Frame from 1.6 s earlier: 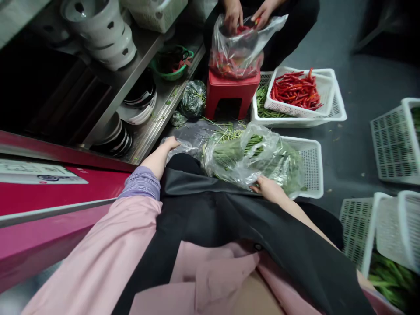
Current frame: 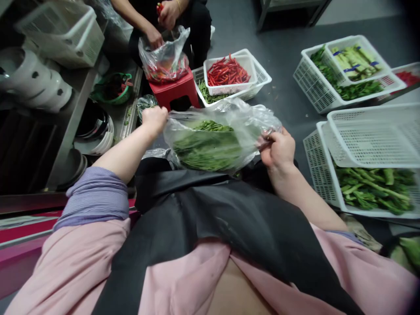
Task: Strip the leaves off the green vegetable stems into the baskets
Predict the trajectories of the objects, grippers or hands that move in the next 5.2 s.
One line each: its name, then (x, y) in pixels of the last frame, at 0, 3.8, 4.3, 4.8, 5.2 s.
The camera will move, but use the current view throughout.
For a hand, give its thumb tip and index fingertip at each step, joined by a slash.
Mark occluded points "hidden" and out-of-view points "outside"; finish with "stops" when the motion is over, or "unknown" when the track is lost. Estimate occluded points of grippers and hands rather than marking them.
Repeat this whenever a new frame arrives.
clear plastic bag of green vegetables: (217, 140) (197, 150) (216, 149) (204, 146) (211, 147)
small white basket of green leaves: hidden (138, 110) (146, 146) (151, 146) (151, 146)
left hand: (163, 120)/(164, 119) (137, 145)/(137, 144) (133, 157)/(131, 159) (144, 117)/(148, 112) (188, 169)/(190, 166)
right hand: (266, 138)/(275, 136) (160, 150)/(163, 153) (217, 162)/(218, 159) (216, 159)/(213, 156) (218, 161)/(216, 160)

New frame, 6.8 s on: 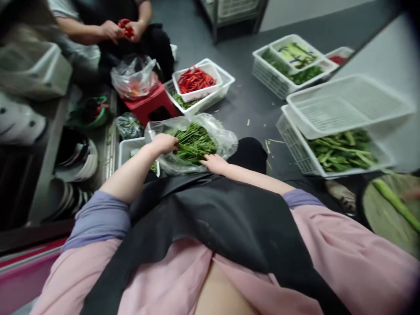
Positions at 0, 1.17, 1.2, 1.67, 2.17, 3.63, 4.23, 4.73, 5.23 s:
clear plastic bag of green vegetables: (194, 144) (185, 146) stops
bunch of leafy green stems: hidden (197, 136) (200, 134) (199, 141) (168, 110) (169, 135) (160, 139) (153, 137) (152, 138)
left hand: (176, 152)/(175, 149) (166, 160)/(160, 149) (167, 163)/(163, 154) (193, 151)/(193, 138) (160, 87)/(165, 96) (161, 102)/(160, 112) (158, 109)/(156, 117) (144, 102)/(143, 114) (142, 104)/(141, 116)
right hand: (205, 165)/(200, 163) (197, 146)/(196, 146) (198, 145)/(196, 144) (197, 150)/(193, 149) (171, 135)/(163, 119) (185, 146)/(182, 136) (185, 131)/(184, 132) (196, 129)/(193, 133) (195, 139)/(194, 140)

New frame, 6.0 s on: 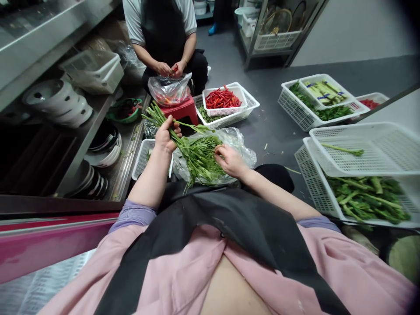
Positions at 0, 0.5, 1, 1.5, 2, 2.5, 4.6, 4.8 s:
bunch of leafy green stems: (182, 145) (183, 146) (181, 143) (179, 141) (175, 141) (177, 142) hidden (172, 138)
right hand: (215, 154)/(214, 157) (213, 148)/(213, 154) (228, 162)/(226, 161) (193, 148)/(192, 148) (226, 125)/(225, 131) (211, 149)/(213, 142) (215, 143)/(216, 145) (221, 154)/(218, 155)

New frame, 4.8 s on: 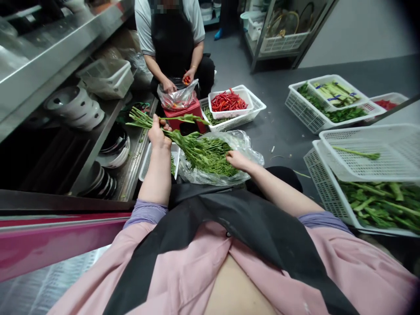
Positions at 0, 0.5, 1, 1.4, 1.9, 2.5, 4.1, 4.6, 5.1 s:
bunch of leafy green stems: (179, 141) (185, 144) (193, 146) (189, 148) (199, 151) (200, 147) (201, 157) (194, 156) (201, 153)
left hand: (154, 109)/(159, 122) (176, 114)/(176, 122) (194, 123)/(193, 126) (188, 122)/(186, 124) (206, 129)/(202, 131) (204, 122)/(201, 128) (201, 135)/(199, 138) (197, 142)/(197, 144) (201, 132)/(200, 136)
right hand: (227, 157)/(224, 158) (232, 156)/(224, 149) (215, 150)/(212, 150) (218, 151)/(218, 153) (214, 143)/(213, 147) (221, 147)/(221, 150) (224, 128)/(225, 127) (179, 121)/(181, 116) (214, 165)/(213, 163)

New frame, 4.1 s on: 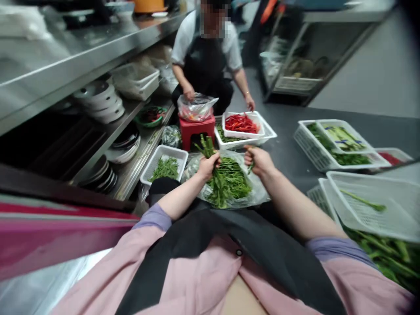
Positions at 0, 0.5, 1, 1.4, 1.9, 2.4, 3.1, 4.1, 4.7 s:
bunch of leafy green stems: (216, 172) (209, 170) (216, 168) (216, 166) (219, 165) (220, 166) (226, 168) (220, 160) (223, 171)
left hand: (221, 151)/(217, 153) (215, 157)/(214, 159) (221, 148)/(219, 152) (213, 141)/(210, 147) (224, 148)/(219, 149) (229, 151)/(223, 151) (236, 152)/(231, 155) (214, 138)/(214, 145) (220, 150)/(220, 154)
right hand: (244, 149)/(245, 149) (200, 132)/(202, 129) (227, 184)/(225, 180) (240, 177)/(240, 177) (251, 180)/(245, 175) (248, 180)/(248, 183) (234, 173)/(236, 177) (226, 175)/(231, 164) (222, 176)/(220, 173)

